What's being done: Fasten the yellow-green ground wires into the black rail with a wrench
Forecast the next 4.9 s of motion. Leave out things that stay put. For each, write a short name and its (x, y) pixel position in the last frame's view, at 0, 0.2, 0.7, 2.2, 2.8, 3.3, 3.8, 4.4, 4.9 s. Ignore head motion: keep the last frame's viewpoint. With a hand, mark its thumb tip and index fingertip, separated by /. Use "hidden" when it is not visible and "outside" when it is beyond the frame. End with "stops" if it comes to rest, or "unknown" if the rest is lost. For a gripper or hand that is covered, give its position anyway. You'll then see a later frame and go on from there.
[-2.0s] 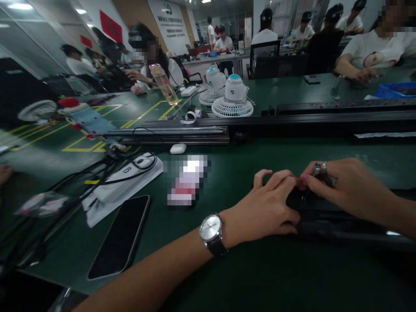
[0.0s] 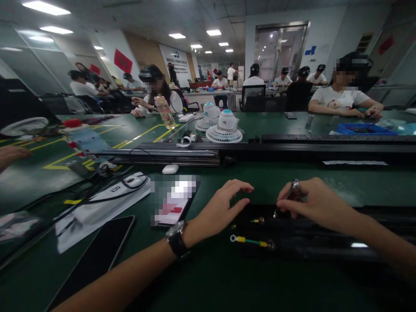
small silver wrench: (288, 194) (286, 199) (286, 206) (281, 209) (281, 201) (275, 200) (272, 194) (266, 192) (263, 197)
left hand: (250, 202)/(255, 193) (256, 213)/(261, 202) (256, 211)/(264, 208) (255, 213)/(261, 210) (255, 211)/(262, 207) (256, 211)/(263, 210) (256, 212)/(265, 209) (254, 211)/(262, 211) (253, 212)/(260, 216)
right hand: (277, 205)/(279, 209) (272, 207)/(273, 209) (271, 214)/(269, 215) (267, 216)/(264, 221) (269, 209)/(265, 214) (268, 206)/(264, 215) (269, 202)/(264, 210) (259, 202)/(261, 212) (257, 209)/(258, 218)

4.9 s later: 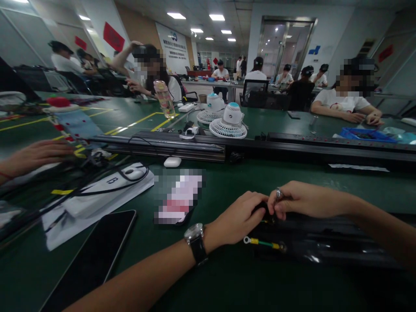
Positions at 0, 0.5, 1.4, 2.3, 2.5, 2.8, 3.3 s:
small silver wrench: (278, 196) (282, 199) (295, 201) (294, 207) (294, 207) (295, 206) (297, 200)
left hand: (266, 211)/(272, 215) (266, 211)/(275, 209) stops
right hand: (272, 208)/(272, 217) (271, 207)/(279, 222) (279, 206)/(280, 218) (281, 212)/(276, 216) (280, 212)/(273, 216) (281, 212)/(274, 217) (285, 203)/(284, 212)

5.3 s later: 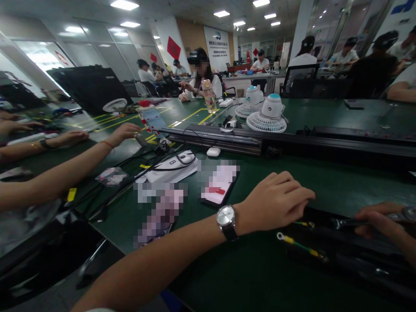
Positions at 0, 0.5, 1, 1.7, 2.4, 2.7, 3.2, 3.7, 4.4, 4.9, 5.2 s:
small silver wrench: (370, 220) (345, 209) (344, 216) (342, 216) (345, 207) (345, 202) (339, 196) (337, 188) (340, 201) (342, 204) (342, 208)
right hand: (360, 217)/(353, 220) (333, 210)/(327, 216) (325, 216)/(321, 221) (327, 214)/(318, 220) (335, 211)/(318, 212) (333, 208)/(318, 213) (331, 204)/(320, 209) (326, 201)/(316, 203) (321, 206)/(326, 211) (324, 211)/(327, 215) (324, 214)/(326, 217)

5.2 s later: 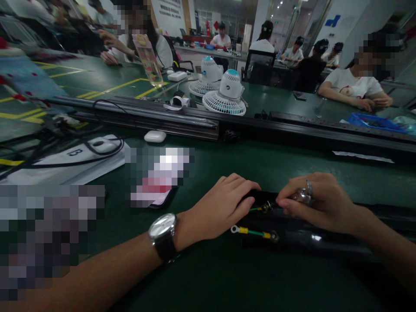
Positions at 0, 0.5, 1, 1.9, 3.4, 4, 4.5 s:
small silver wrench: (294, 198) (292, 198) (294, 194) (297, 193) (297, 186) (299, 182) (300, 191)
right hand: (278, 206)/(280, 209) (276, 208)/(278, 211) (281, 204)/(278, 209) (285, 206)/(278, 207) (285, 196)/(287, 204) (288, 186)/(290, 197) (286, 199)/(290, 207)

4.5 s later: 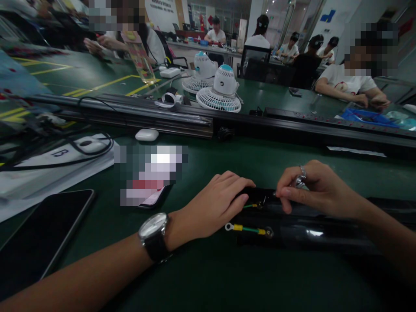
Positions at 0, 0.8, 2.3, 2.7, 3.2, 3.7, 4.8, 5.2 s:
small silver wrench: (292, 187) (293, 191) (283, 179) (280, 179) (275, 178) (272, 173) (258, 176) (255, 179)
left hand: (249, 197)/(258, 191) (249, 198)/(256, 191) (249, 198)/(258, 191) (249, 198)/(258, 191) (249, 198)/(258, 191) (249, 199)/(258, 183) (249, 198)/(250, 160) (248, 197)/(252, 159)
right hand: (279, 196)/(283, 204) (282, 199)/(281, 206) (275, 181)/(270, 186) (275, 182)/(261, 170) (276, 177)/(263, 158) (271, 172)/(263, 172) (251, 169)/(251, 177) (244, 177)/(243, 177)

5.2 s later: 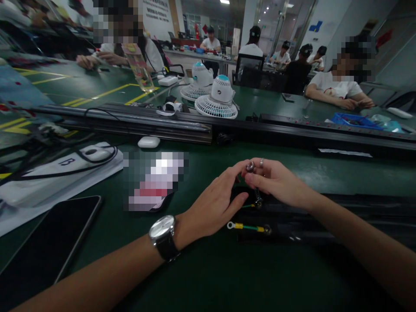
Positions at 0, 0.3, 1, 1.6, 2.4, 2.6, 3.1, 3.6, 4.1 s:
small silver wrench: (254, 180) (250, 185) (246, 190) (245, 195) hidden hidden hidden (282, 183) (285, 193)
left hand: (248, 197)/(250, 163) (241, 189)/(252, 170) (239, 186)/(244, 180) (238, 192)/(241, 192) (279, 176)/(265, 178) (275, 168)/(262, 173) (284, 152)/(265, 165) (253, 183)/(250, 182) (252, 188)/(252, 189)
right hand: (243, 179)/(242, 179) (238, 186)/(238, 188) (245, 189)/(237, 185) (260, 174)/(253, 170) (276, 161)/(267, 159) (276, 162)/(265, 160) (266, 186)/(269, 188) (270, 193)/(271, 203) (270, 203)/(266, 205)

